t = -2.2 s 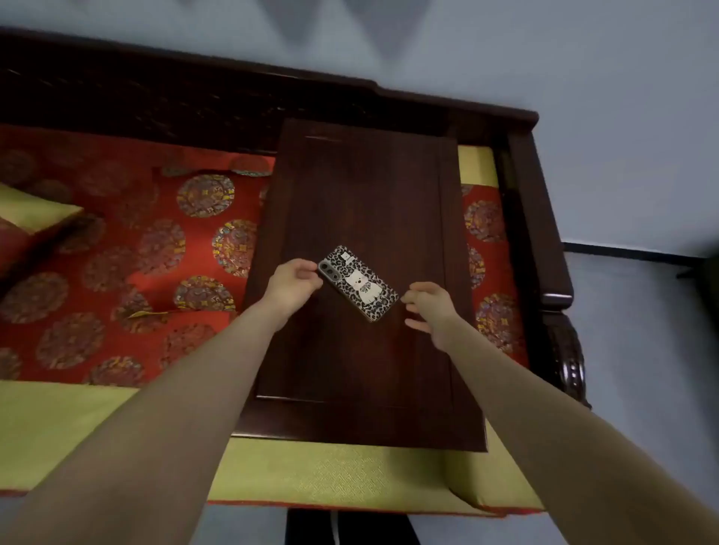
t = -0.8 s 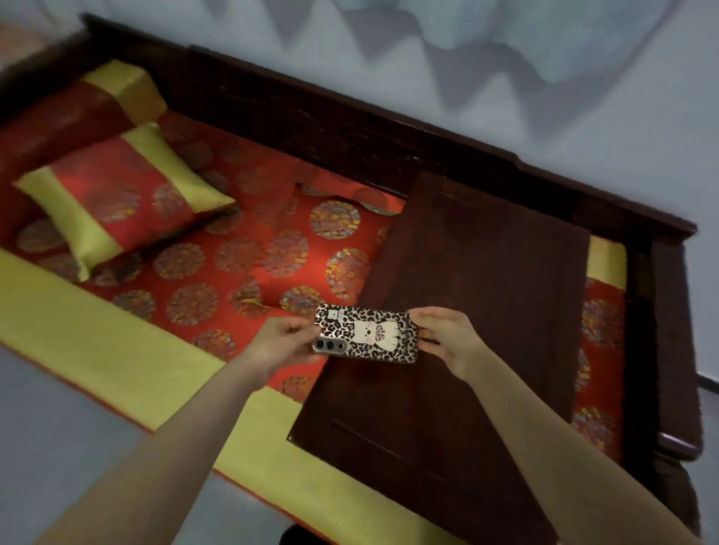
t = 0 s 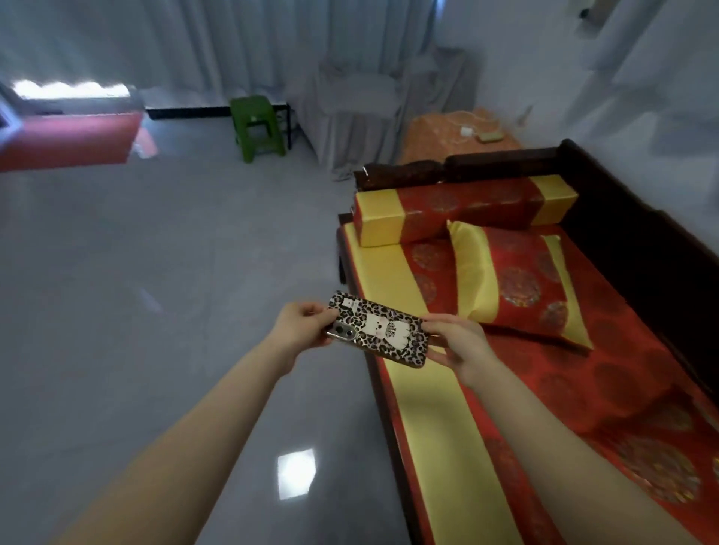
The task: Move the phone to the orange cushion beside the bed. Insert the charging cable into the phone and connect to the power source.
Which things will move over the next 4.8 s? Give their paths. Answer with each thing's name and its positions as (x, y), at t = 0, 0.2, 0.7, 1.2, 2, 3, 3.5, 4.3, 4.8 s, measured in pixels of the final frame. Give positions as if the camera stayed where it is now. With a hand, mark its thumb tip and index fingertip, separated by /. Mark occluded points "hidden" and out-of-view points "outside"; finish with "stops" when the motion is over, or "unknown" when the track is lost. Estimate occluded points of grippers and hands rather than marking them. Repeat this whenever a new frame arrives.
phone in leopard-print case: (377, 329) (335, 265) (299, 133) (281, 66) (336, 35) (466, 65) (484, 86) (456, 114) (457, 114)
left hand: (337, 311)/(335, 317) (300, 255)/(296, 259) (272, 130)/(268, 132) (263, 63)/(259, 62) (327, 32)/(326, 33) (461, 56)/(461, 55) (482, 73)/(485, 82) (462, 112)/(463, 117) (461, 110)/(460, 116)
right hand: (421, 329)/(419, 319) (378, 266)/(375, 258) (331, 140)/(327, 133) (310, 78)/(307, 73) (353, 44)/(353, 37) (478, 67)/(480, 65) (491, 89)/(494, 89) (462, 130)/(462, 126) (452, 142)/(452, 139)

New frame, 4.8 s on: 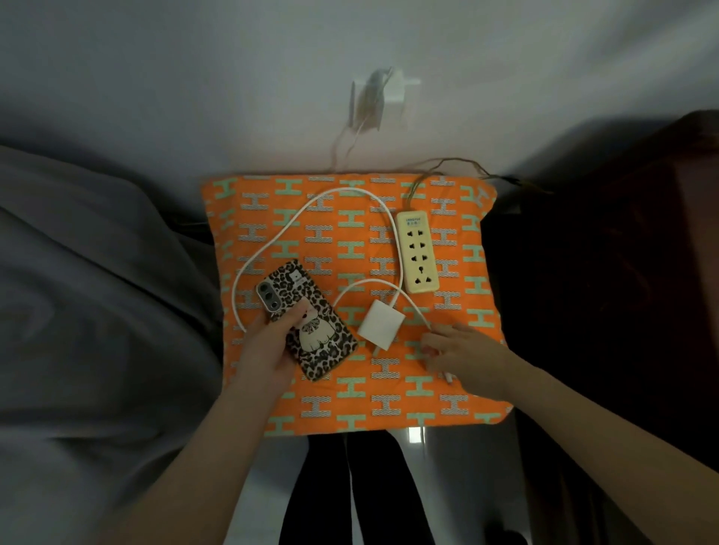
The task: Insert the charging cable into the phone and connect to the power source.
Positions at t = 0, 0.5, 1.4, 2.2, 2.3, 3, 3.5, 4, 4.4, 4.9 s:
phone in leopard-print case: (307, 319) (305, 292) (301, 285) (240, 351) (229, 366) (287, 333) (309, 319) (291, 315) (318, 322) (304, 312)
white charger adapter: (381, 325) (381, 325) (381, 325) (378, 323) (380, 323) (445, 246) (453, 272) (444, 244) (433, 236) (422, 243)
white charging cable: (264, 248) (261, 250) (281, 231) (249, 288) (245, 295) (297, 247) (316, 245) (319, 244) (326, 231) (314, 246)
left hand: (308, 307)/(300, 296) (302, 278)/(309, 279) (297, 273)/(284, 267) (238, 337)/(244, 325) (228, 352)/(233, 339) (296, 314)/(277, 297) (311, 306)/(289, 267) (368, 287)/(359, 264) (348, 275)/(319, 235) (342, 308)/(322, 274)
right hand: (453, 390)/(425, 375) (382, 327)/(385, 329) (357, 310)/(357, 312) (370, 330)/(369, 298) (370, 333)/(378, 296) (444, 230)/(435, 223) (444, 258)/(454, 244) (446, 232)/(465, 218) (431, 223)/(443, 207) (421, 234)/(423, 237)

